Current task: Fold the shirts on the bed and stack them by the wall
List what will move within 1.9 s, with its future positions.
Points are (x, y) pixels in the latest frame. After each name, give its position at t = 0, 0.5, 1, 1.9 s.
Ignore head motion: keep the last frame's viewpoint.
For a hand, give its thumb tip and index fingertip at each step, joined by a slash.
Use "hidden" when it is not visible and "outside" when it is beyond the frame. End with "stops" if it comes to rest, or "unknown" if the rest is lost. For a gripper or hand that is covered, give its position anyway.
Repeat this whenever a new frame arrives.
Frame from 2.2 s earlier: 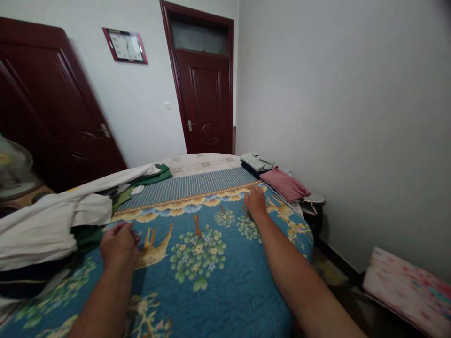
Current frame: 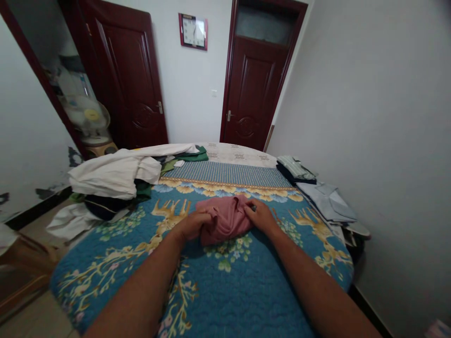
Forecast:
pink shirt: (224, 219) (222, 216) (211, 204) (212, 205)
left hand: (212, 224)/(218, 221) (232, 238)/(231, 234) (199, 194)/(206, 188) (200, 195)/(205, 190)
right hand: (246, 207)/(244, 207) (241, 211)/(238, 210) (238, 214)/(239, 195) (240, 207)/(239, 191)

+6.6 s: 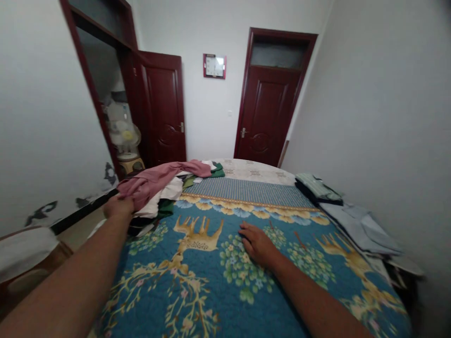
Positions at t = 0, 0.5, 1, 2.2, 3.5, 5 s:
pale green striped shirt: (319, 187) (319, 187) (319, 187) (320, 185) (241, 219) (234, 229)
right hand: (244, 241)/(238, 233) (302, 220)/(297, 216) (315, 217)/(313, 208) (317, 197)/(316, 192) (277, 211)/(276, 224) (253, 219)/(250, 211)

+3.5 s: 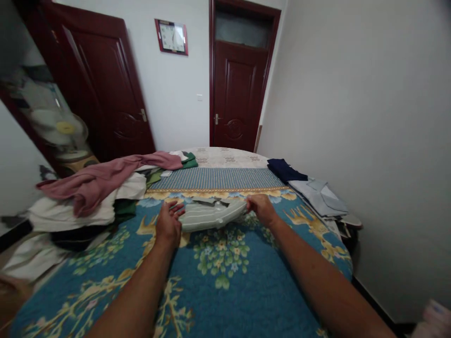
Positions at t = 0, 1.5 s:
pale green striped shirt: (211, 210) (204, 222)
right hand: (246, 197)/(247, 209) (224, 208)/(221, 200)

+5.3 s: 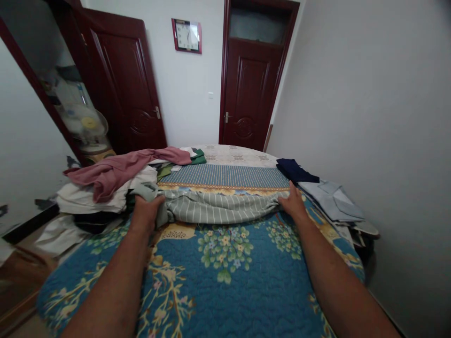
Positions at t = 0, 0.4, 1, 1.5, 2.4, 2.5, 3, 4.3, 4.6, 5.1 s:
pale green striped shirt: (215, 207) (233, 211) (184, 190) (152, 176) (135, 169) stops
navy shirt with red and white stripes: (295, 171) (295, 171) (295, 171) (295, 171) (295, 171) (295, 171) (295, 171) (296, 168) (287, 169) (241, 195)
left hand: (167, 197)/(155, 191) (175, 203)/(173, 200) unknown
right hand: (281, 197)/(288, 185) (278, 197)/(275, 202) (232, 133)/(237, 121) (229, 207)/(225, 203) (231, 206)/(226, 202) (231, 204)/(226, 201) (241, 200)/(238, 197) (293, 182)/(291, 179) (281, 181)/(277, 177) (226, 226)/(214, 217)

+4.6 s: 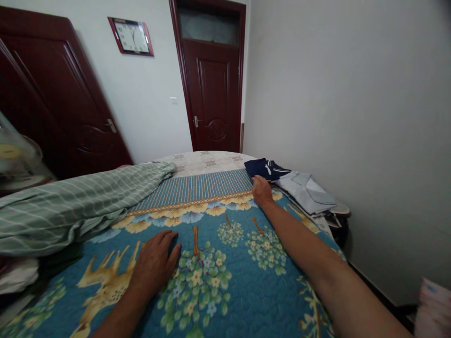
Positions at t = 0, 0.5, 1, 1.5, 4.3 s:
navy shirt with red and white stripes: (259, 169) (205, 218) (205, 218) (202, 218) (179, 243)
left hand: (178, 244)/(178, 235) (170, 239)/(172, 227) (193, 245)/(195, 232) (195, 249)/(200, 240) (91, 244)/(94, 244)
right hand: (255, 183)/(251, 179) (191, 264)/(174, 256) (221, 221)/(223, 218) (212, 220)/(211, 220) (269, 197)/(270, 196)

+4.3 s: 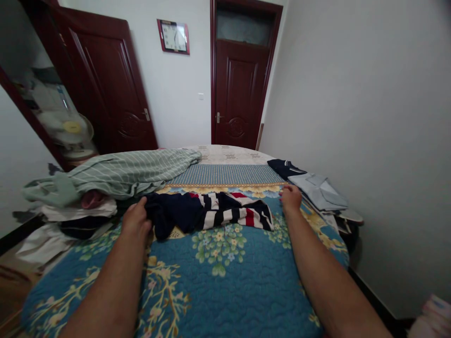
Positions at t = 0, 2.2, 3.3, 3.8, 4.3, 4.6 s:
navy shirt with red and white stripes: (204, 211) (206, 205) hidden (116, 167) stops
left hand: (148, 197)/(148, 198) (174, 212)/(172, 202) unknown
right hand: (283, 188)/(284, 187) (258, 198)/(257, 193) (207, 187)/(201, 179) (216, 211)/(210, 207) (249, 197)/(246, 196) (303, 197)/(308, 187)

